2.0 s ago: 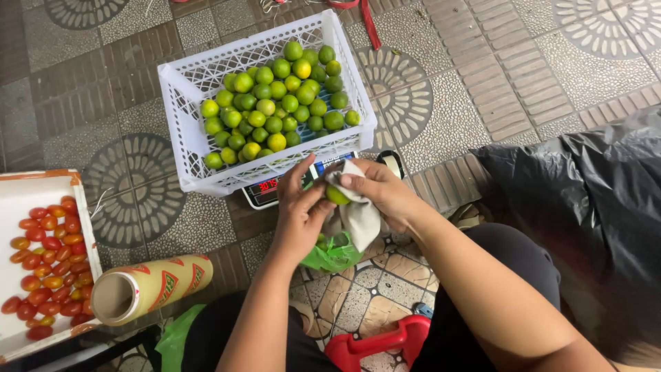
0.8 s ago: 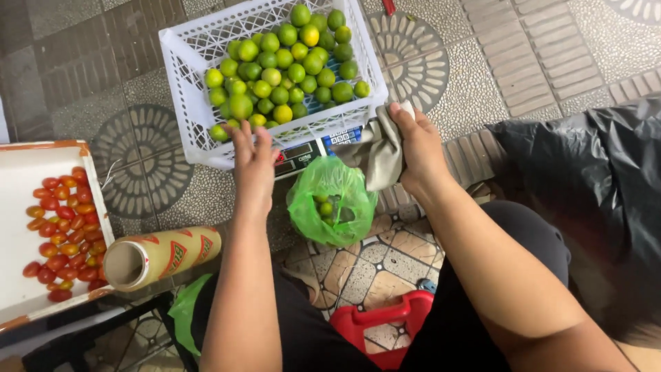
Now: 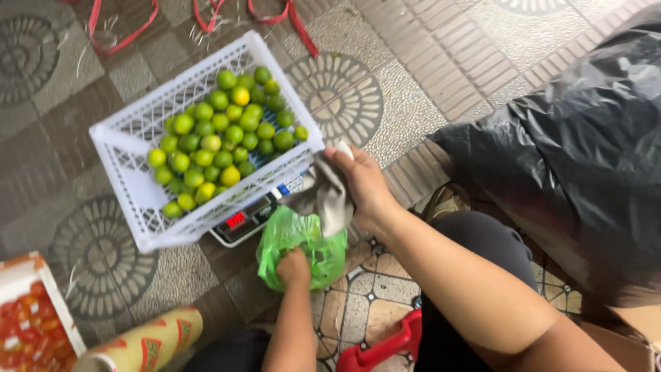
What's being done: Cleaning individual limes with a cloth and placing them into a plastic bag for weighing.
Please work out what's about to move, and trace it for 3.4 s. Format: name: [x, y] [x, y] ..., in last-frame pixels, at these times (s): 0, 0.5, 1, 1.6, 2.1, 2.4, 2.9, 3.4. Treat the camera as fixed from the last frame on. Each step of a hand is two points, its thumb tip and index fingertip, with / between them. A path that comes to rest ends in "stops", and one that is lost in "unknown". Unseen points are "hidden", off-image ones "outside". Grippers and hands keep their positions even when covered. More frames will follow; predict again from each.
off-white cloth: [328, 196] [327, 216] [309, 269] [274, 260] [285, 260] [284, 260] [297, 255] [300, 242]
green lime: hidden hidden hidden hidden [262, 259] [270, 254] [281, 245] [279, 236]
left hand: [310, 256]/[306, 257] [305, 262]/[290, 260] [287, 259]/[278, 241] [254, 252]/[254, 242] [268, 266]/[260, 248] [270, 262]/[254, 235] [265, 252]/[264, 231] [287, 246]/[271, 225]
right hand: [323, 149]/[321, 155] [319, 166]/[317, 167] [278, 249]/[282, 247] [256, 252]/[248, 235] [261, 238]/[266, 239] [264, 238]/[270, 234] [275, 216]/[286, 227] [275, 213]/[287, 216]

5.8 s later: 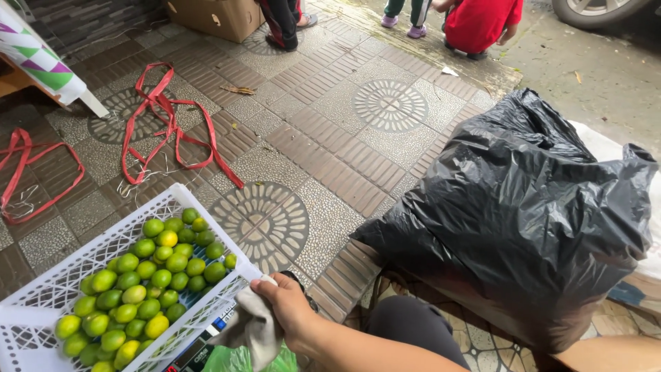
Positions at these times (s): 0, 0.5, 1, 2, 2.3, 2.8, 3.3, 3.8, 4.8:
off-white cloth: [253, 325] [218, 357] [220, 355] [242, 359] [237, 363] [240, 365] [243, 360] [247, 351] [271, 302]
right hand: [254, 283]/[260, 289] [214, 360]/[206, 345] [214, 337]/[215, 342] [220, 326]/[220, 334] [219, 336]/[218, 336] [217, 338]/[209, 348] [223, 319]/[237, 330] [219, 322]/[232, 327] [267, 263]/[257, 272]

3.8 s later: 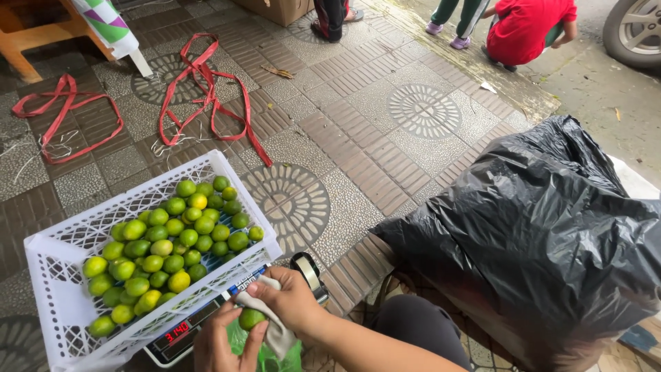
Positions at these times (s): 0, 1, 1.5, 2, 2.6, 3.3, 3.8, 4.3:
off-white cloth: [271, 318] [296, 278] [290, 286] [277, 324] [268, 337] [280, 356] [271, 363] outside
yellow-green lime: hidden hidden hidden hidden [252, 348] [242, 350] [236, 358] [238, 362]
left hand: [264, 321]/[239, 311] [263, 346]/[264, 344] [264, 343]/[261, 339] [273, 344]/[261, 337] [269, 353]/[247, 344] [250, 359]/[232, 350] outside/[224, 354] outside/[222, 354]
right hand: [247, 287]/[259, 293] [299, 239]/[287, 246] [293, 245]/[283, 250] [274, 271]/[263, 284] [263, 318]/[254, 297] [259, 333]/[255, 332] [240, 325]/[245, 333] [240, 326]/[238, 341]

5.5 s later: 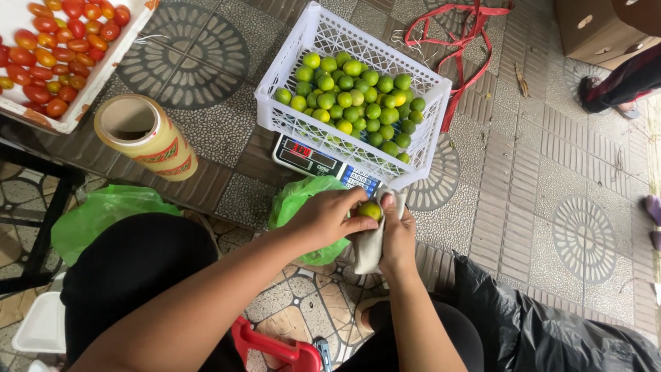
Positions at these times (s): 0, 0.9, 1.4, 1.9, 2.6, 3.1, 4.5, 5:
off-white cloth: [370, 241] [402, 217] [384, 213] [384, 219] [395, 220] [399, 234] [407, 208] [389, 211]
green lime: hidden hidden hidden hidden [353, 204] [402, 206] [403, 186] [392, 189]
left hand: [377, 226]/[364, 205] [337, 211]/[332, 212] [304, 208]/[301, 209] [309, 219]/[307, 220] [362, 213]/[348, 196] [400, 219]/[408, 196] [399, 198]/[406, 170] [393, 201]/[394, 175]
right hand: [388, 193]/[376, 207] [432, 190]/[417, 188] [411, 186]/[396, 188] [406, 189]/[393, 191] [408, 189]/[394, 191] [416, 179]/[399, 191] [442, 172]/[422, 181] [408, 176]/[396, 179]

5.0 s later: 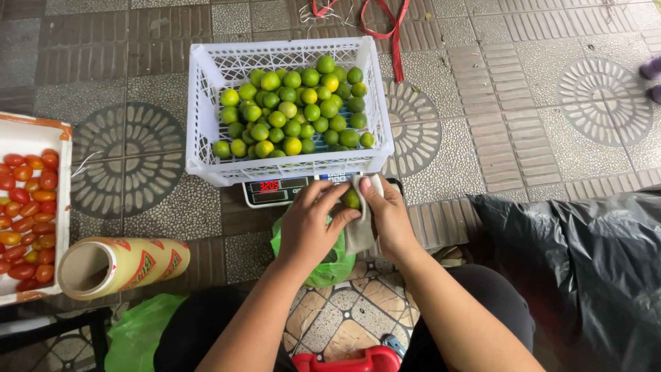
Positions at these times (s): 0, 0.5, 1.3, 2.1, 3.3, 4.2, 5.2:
off-white cloth: [362, 221] [370, 227] [379, 202] [391, 192] [385, 196] [371, 237] [351, 227]
left hand: [358, 211]/[347, 184] [359, 208]/[356, 185] [344, 203]/[342, 202] [342, 299]/[315, 259] [312, 233]/[312, 213] [333, 234]/[322, 217] [335, 216]/[332, 201]
right hand: [361, 178]/[353, 185] [366, 176]/[365, 192] [397, 161]/[388, 168] [411, 154]/[401, 160] [425, 147]/[394, 159] [403, 187]/[354, 178] [353, 185]/[340, 183]

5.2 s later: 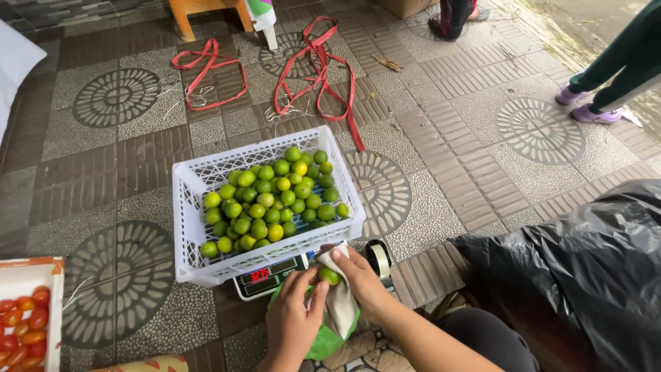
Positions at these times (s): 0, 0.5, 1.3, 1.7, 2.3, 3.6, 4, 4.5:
off-white cloth: [341, 291] [353, 311] [353, 284] [355, 293] [359, 271] [374, 261] [370, 275] [358, 316]
green lime: [328, 275] [334, 288] [337, 266] [331, 270] [293, 258] hidden hidden hidden
green lime: hidden hidden hidden hidden hidden hidden [331, 281] [344, 295]
left hand: [323, 284]/[319, 270] [339, 296]/[329, 275] [346, 275]/[328, 254] [343, 282]/[330, 251] [283, 256]/[289, 252] [323, 302]/[313, 296] [338, 294]/[322, 282] [349, 306]/[334, 285]
right hand: [334, 251]/[323, 252] [335, 264]/[330, 285] [346, 248]/[339, 246] [336, 250]/[331, 264] [359, 230]/[360, 243] [393, 208]/[361, 224] [379, 226]/[356, 244] [340, 261]/[333, 277]

